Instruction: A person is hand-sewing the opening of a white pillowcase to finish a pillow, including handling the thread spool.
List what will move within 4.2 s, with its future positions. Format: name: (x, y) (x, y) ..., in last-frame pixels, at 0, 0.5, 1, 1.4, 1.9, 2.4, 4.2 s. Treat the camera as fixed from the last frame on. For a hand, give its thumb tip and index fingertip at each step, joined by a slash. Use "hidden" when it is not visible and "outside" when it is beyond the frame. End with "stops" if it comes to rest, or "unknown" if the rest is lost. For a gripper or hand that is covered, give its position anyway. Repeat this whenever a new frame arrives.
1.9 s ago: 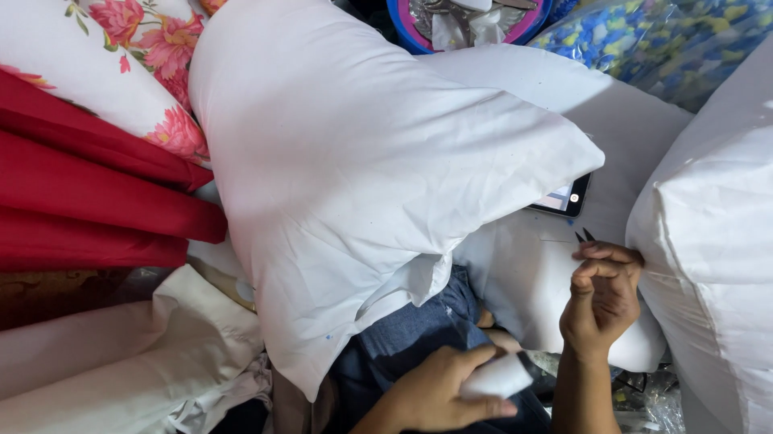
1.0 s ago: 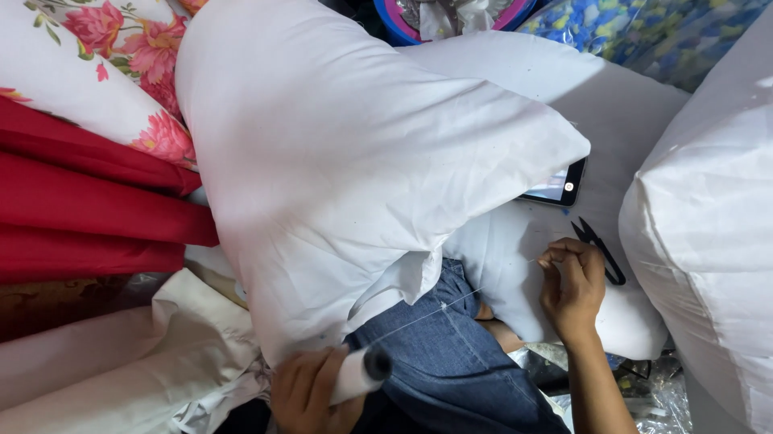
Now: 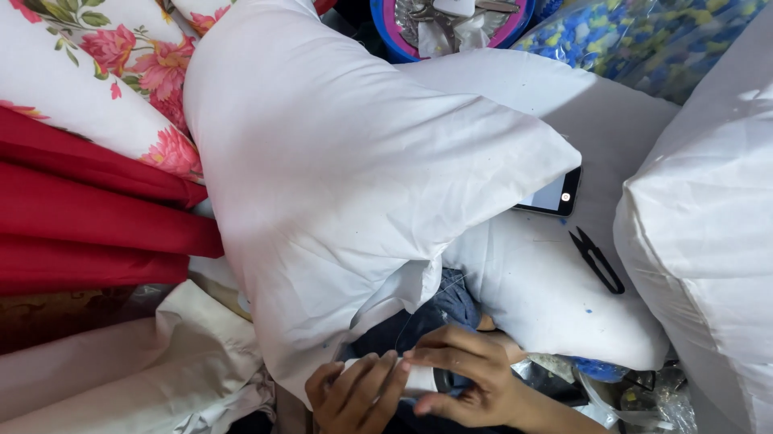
white thread spool: (405, 376) (441, 305) (440, 352) (438, 358) (488, 395) (462, 391) (484, 383)
length of white thread: (417, 335) (397, 352) (406, 357) (414, 361) (424, 367) (393, 377) (383, 369)
left hand: (405, 374)/(406, 364) (384, 389)/(370, 357) (425, 370)/(400, 297) (414, 367)/(407, 328) (405, 370)/(413, 383) (359, 376)/(371, 384) (154, 396)/(189, 403)
right hand: (415, 413)/(410, 358) (484, 326)/(478, 291) (453, 394)/(494, 373) (436, 415)/(432, 392) (495, 418)/(469, 380) (459, 415)/(414, 370) (497, 424)/(436, 376)

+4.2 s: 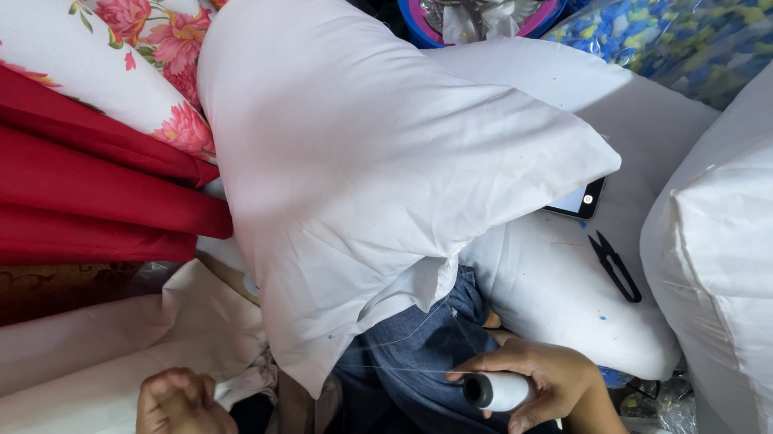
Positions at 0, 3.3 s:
white thread spool: (499, 391) (503, 353)
length of white thread: (393, 368) (395, 330)
left hand: (162, 379)/(196, 387) (361, 424)/(387, 378)
right hand: outside/(448, 379) (499, 387)/(459, 350)

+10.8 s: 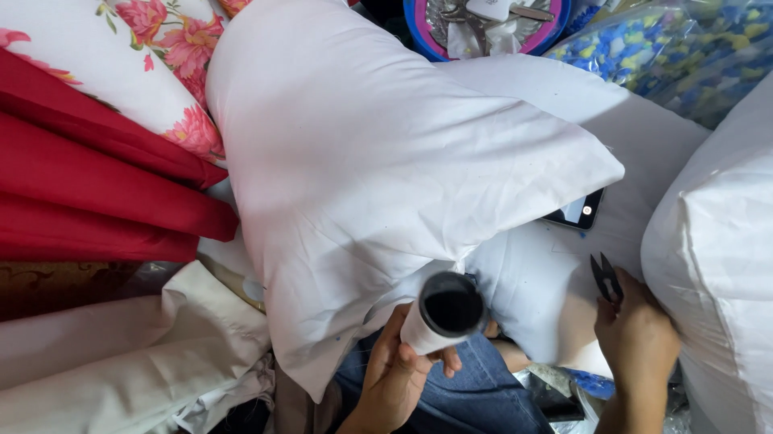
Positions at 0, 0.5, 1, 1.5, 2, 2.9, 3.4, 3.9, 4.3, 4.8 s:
white thread spool: (440, 316) (420, 296) (437, 314) (502, 385) (354, 416) (209, 307) (234, 291) stops
black thread snips: (609, 282) (523, 344) (467, 352) (521, 339) (568, 328) (599, 306) (581, 270) (586, 280) stops
length of white thread: hidden hidden (366, 353) (373, 350) (404, 344) (404, 344) (404, 344) (404, 340) (392, 338) (389, 337)
left hand: (406, 348)/(441, 318) (403, 332)/(445, 312) (416, 348)/(451, 326) (447, 394)/(476, 351) (351, 395)/(368, 356) (181, 304)/(147, 302) (383, 336)/(371, 334) (377, 332)/(374, 327) (379, 342)/(381, 339) (368, 335)/(369, 346)
right hand: (603, 307)/(618, 271) (533, 358)/(503, 329) (440, 359)/(450, 349) (489, 424)/(490, 341) (595, 356)/(543, 308) (620, 293)/(593, 292) (571, 261)/(593, 254) (444, 327)/(450, 316) (405, 322)/(410, 317) (406, 336)/(411, 321)

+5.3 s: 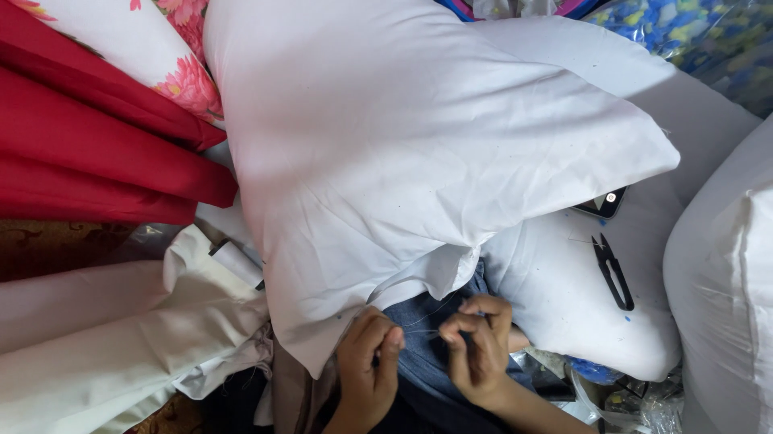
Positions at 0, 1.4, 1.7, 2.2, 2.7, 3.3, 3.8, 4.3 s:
length of white thread: (420, 330) (436, 319) (439, 312) (444, 304) (478, 286) (464, 338) (457, 339) (459, 344)
left hand: (399, 330)/(405, 346) (445, 345)/(457, 343) (453, 331)/(457, 332) (450, 325)/(456, 321) (444, 322)/(454, 318) (456, 338)/(457, 336) (453, 341)/(453, 334) (458, 343)/(459, 342)
right hand: (454, 326)/(446, 329) (484, 252)/(484, 259) (500, 263)/(486, 253) (488, 255)/(480, 253) (542, 256)/(533, 253) (482, 341)/(473, 344) (458, 345)/(452, 345) (461, 350)/(458, 346)

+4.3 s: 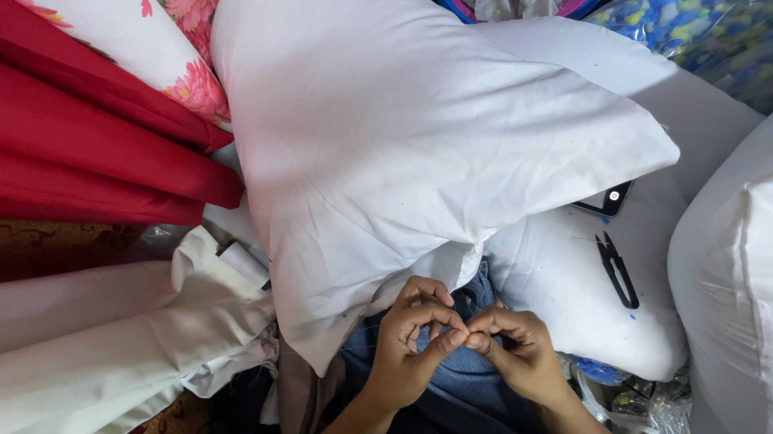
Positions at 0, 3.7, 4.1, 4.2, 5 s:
length of white thread: (466, 334) (428, 316) (438, 310) (436, 311) (428, 316)
left hand: (465, 331)/(466, 331) (81, 196)/(83, 213) (147, 220)/(139, 215) (146, 231)/(143, 230) (536, 337)/(558, 338)

